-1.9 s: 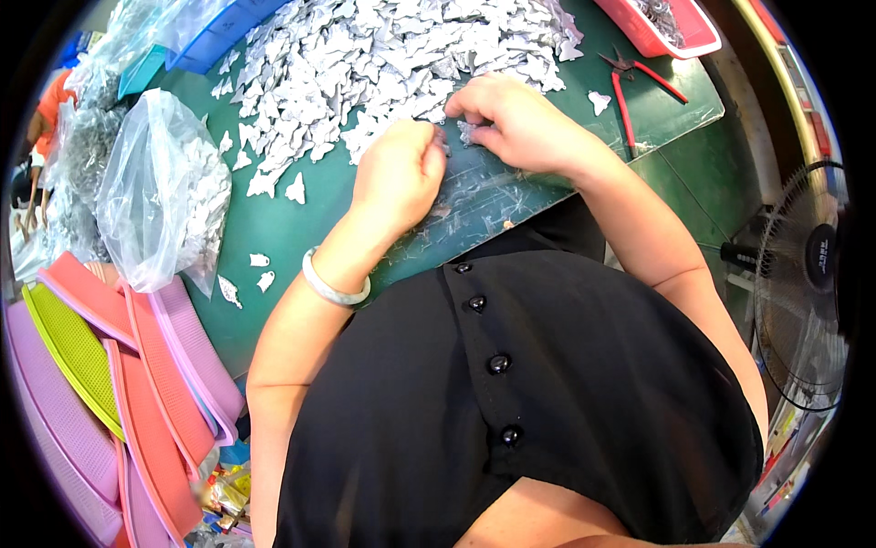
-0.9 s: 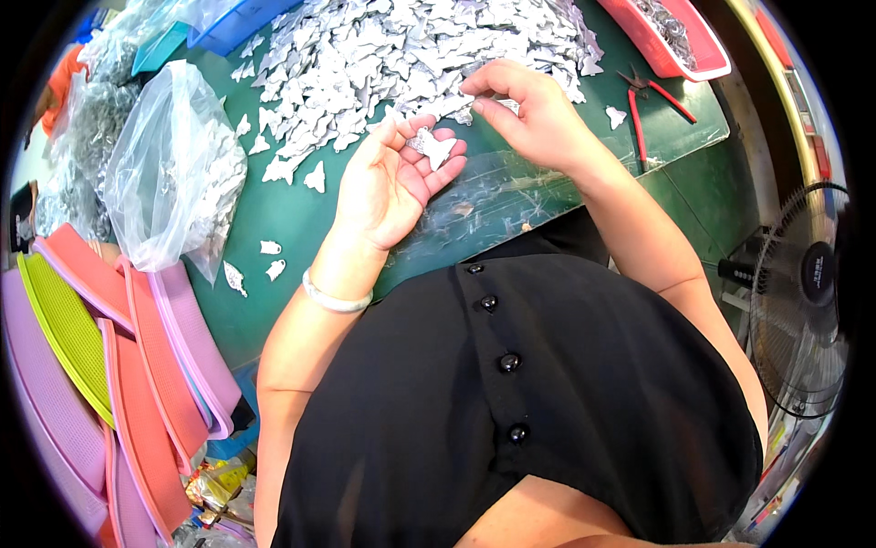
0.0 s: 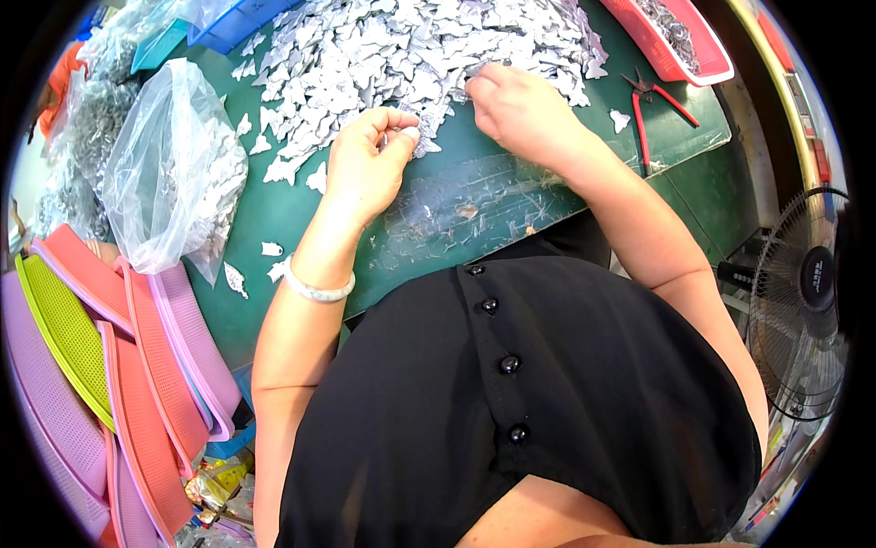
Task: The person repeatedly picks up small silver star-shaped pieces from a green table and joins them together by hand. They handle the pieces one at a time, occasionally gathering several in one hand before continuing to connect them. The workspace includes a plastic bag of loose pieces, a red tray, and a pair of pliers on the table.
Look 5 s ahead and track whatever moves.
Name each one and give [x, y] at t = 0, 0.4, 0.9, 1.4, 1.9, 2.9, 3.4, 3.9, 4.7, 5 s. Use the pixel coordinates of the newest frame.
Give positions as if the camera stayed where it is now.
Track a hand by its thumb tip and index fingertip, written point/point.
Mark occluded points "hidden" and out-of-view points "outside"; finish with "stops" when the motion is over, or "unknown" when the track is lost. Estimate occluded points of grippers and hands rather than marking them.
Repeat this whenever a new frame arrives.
handful of silver pieces: [391, 137] [430, 123] [399, 141] [364, 156] hidden hidden hidden [338, 164] [377, 173] [390, 176]
left hand: [413, 135]/[415, 127] [433, 123]/[434, 107] [391, 122]/[399, 108] [374, 121]/[378, 124] [423, 143]/[405, 131] [397, 149]/[397, 128] [389, 140]/[395, 133] [341, 125]/[347, 135] [394, 162]/[391, 145] [396, 186]/[379, 172]
right hand: [481, 106]/[480, 97] [474, 101]/[463, 96] [465, 106]/[446, 90] [452, 102]/[434, 73] [441, 86]/[418, 65] [456, 114]/[434, 97] [448, 100]/[447, 107] [442, 115]/[430, 108] [440, 153]/[441, 140] [430, 157]/[442, 133]

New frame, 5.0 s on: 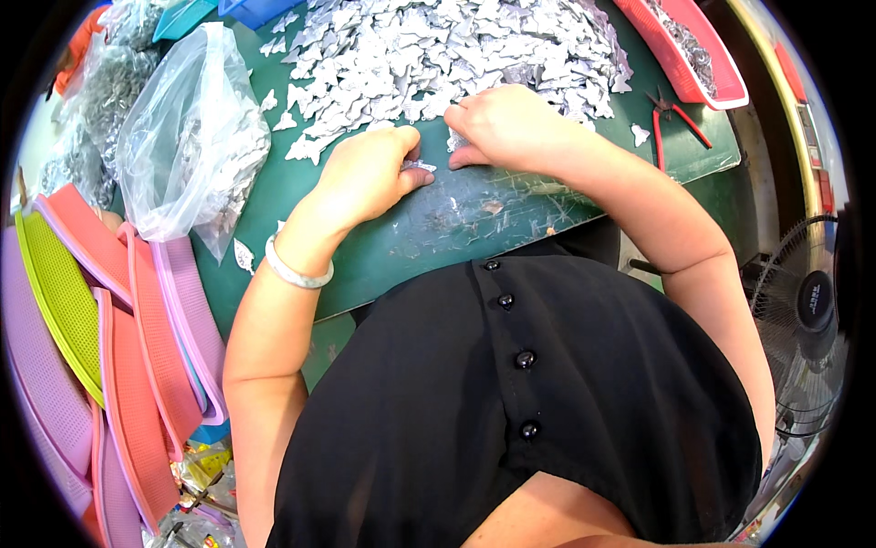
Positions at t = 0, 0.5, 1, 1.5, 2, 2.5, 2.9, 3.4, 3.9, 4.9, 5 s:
handful of silver pieces: [416, 166] [410, 168] [383, 164] [375, 151] [371, 144] [367, 137] [338, 130] [337, 144] [370, 139] hidden hidden
pile of silver pieces: [446, 55] [446, 55] [446, 55] [446, 55] [446, 55] [446, 55] [446, 55] [446, 55] [446, 55] [440, 35] [444, 33]
left hand: [422, 176]/[406, 160] [418, 182]/[398, 167] [419, 177]/[403, 175] [396, 118]/[396, 110] [409, 116]/[404, 107] [375, 98]/[389, 108] [326, 85]/[343, 100] [338, 100]/[350, 104] [322, 80]/[390, 91] [344, 110]/[326, 78] [356, 108]/[333, 73]
right hand: [458, 151]/[472, 129] [464, 129]/[478, 125] [492, 93]/[478, 106] [452, 111]/[438, 94] [452, 112]/[445, 104] [511, 44]/[481, 55] [462, 103]/[440, 95] [442, 100]/[441, 97] [364, 72]/[361, 82] [398, 91]/[351, 52] [399, 93]/[357, 50]

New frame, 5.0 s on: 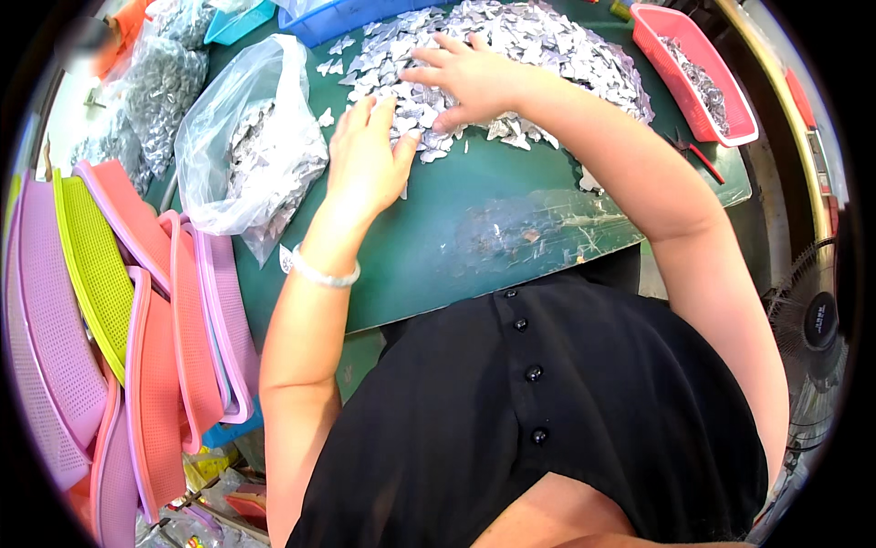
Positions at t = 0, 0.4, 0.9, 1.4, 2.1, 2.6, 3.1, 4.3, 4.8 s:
handful of silver pieces: hidden hidden [491, 107] [483, 123] [467, 129] [460, 145] [451, 141] [443, 141] [460, 148]
left hand: [412, 136]/[392, 101] [438, 182]/[427, 147] [436, 155]/[426, 130] [452, 110]/[455, 110] [426, 106]/[464, 108] [443, 132]/[468, 104] [431, 119]/[455, 105] [409, 106]/[458, 105] [437, 116]/[478, 112]
right hand: [447, 126]/[411, 82] [481, 148]/[450, 118] [493, 118]/[472, 96] [488, 117]/[463, 91] [477, 126]/[452, 94] [512, 108]/[479, 66] [511, 98]/[490, 80] [515, 102]/[485, 93] [517, 98]/[484, 79]

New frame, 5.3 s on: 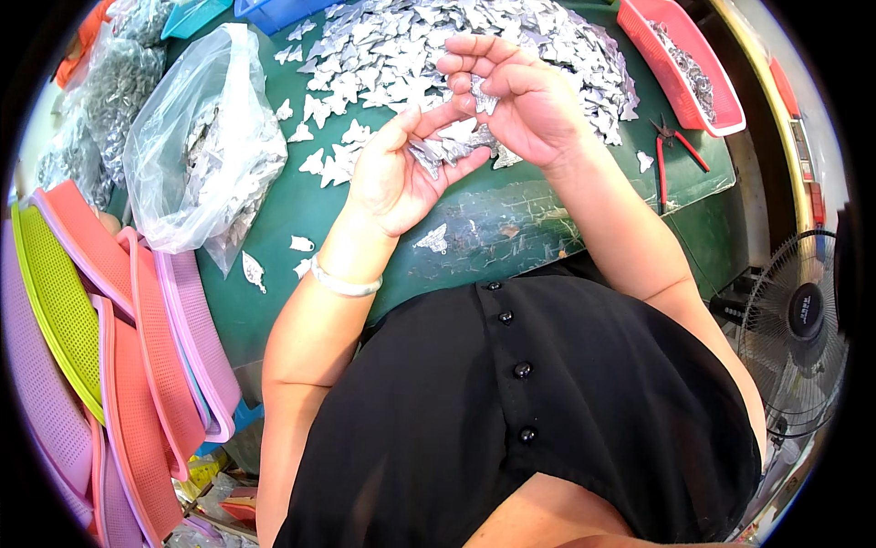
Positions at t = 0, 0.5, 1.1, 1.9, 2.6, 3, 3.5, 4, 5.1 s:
handful of silver pieces: [441, 147] [405, 144] [426, 152] [427, 139] [331, 139] hidden hidden hidden hidden
handful of silver pieces: hidden hidden hidden hidden hidden hidden hidden [495, 83] [413, 123]
left hand: [407, 105]/[454, 97] [385, 104]/[429, 89] [388, 100]/[455, 101] [376, 96]/[448, 89] [315, 78]/[351, 60] [182, 122]/[168, 98] [438, 173]/[428, 114] [407, 131]/[415, 108] [353, 97]/[415, 76]
right hand: [488, 86]/[451, 46] [504, 77]/[465, 39] [476, 86]/[441, 20] [469, 150]/[467, 121] [520, 90]/[508, 73] [525, 125]/[488, 84] [514, 119]/[481, 105] [498, 92]/[481, 77] [444, 103]/[429, 91]

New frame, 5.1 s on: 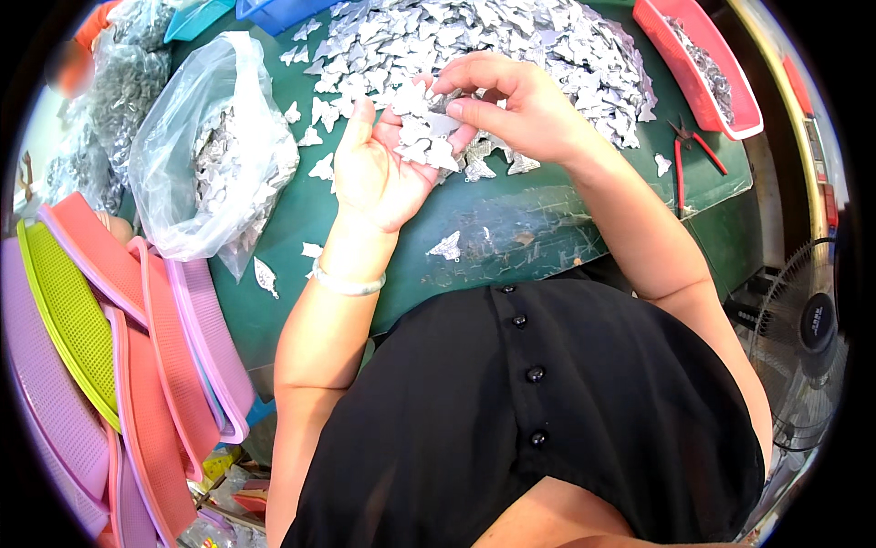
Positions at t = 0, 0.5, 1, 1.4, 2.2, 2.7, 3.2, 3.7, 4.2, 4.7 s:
handful of silver pieces: [424, 127] [423, 130] [419, 132] [423, 133] [418, 131] [415, 123] [410, 121] [404, 119] [397, 109] [424, 116]
left hand: [361, 101]/[425, 79] [362, 99]/[423, 80] [369, 99]/[423, 82] [373, 104]/[428, 87] [374, 101]/[425, 86] [365, 104]/[412, 82] [365, 100]/[412, 72] [381, 105]/[397, 75] [354, 103]/[391, 69] [414, 110]/[419, 76]
right hand: [456, 107]/[440, 94] [482, 70]/[474, 74] [452, 116]/[437, 102] [457, 80]/[454, 84] [479, 69]/[474, 76] [449, 162]/[437, 129] [467, 119]/[459, 113] [430, 159]/[434, 142] [444, 142]/[434, 113] [440, 101]/[434, 105]

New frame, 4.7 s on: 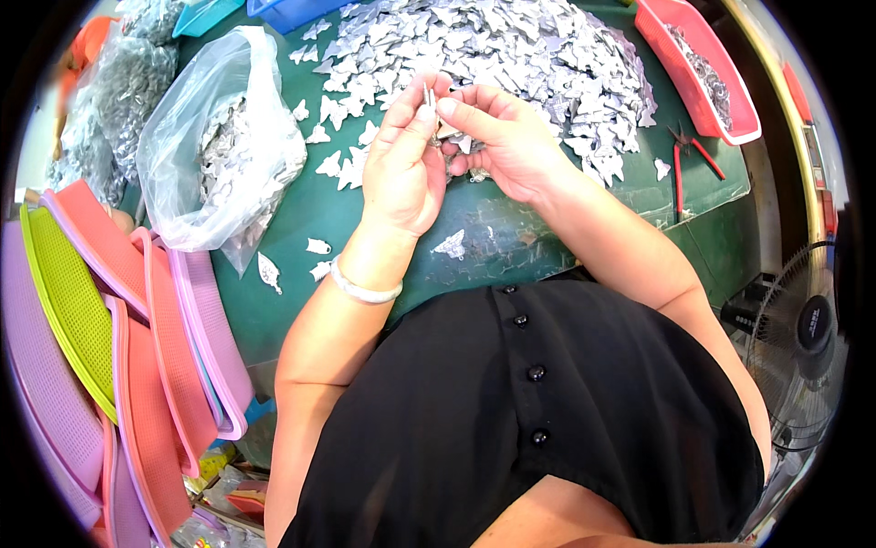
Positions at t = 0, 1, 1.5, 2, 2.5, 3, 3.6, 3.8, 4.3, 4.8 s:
handful of silver pieces: [433, 116] [460, 128] [456, 127] [464, 120] [465, 142] [449, 143] [374, 131] [215, 115] hidden hidden
left hand: [423, 110]/[429, 77] [408, 117]/[401, 84] [427, 145]/[410, 62] [361, 96]/[404, 77] [403, 101]/[442, 61] [333, 102]/[398, 52] [328, 105]/[377, 89] [161, 99]/[200, 69] [276, 108]/[266, 78] [447, 162]/[430, 122]
right hand: [449, 102]/[442, 106] [479, 90]/[450, 101] [459, 124]/[449, 106] [468, 127]/[460, 101] [466, 115]/[453, 108] [452, 137]/[444, 118] [443, 58]/[426, 37] [505, 119]/[473, 79] [508, 138]/[462, 116] [487, 124]/[470, 116]

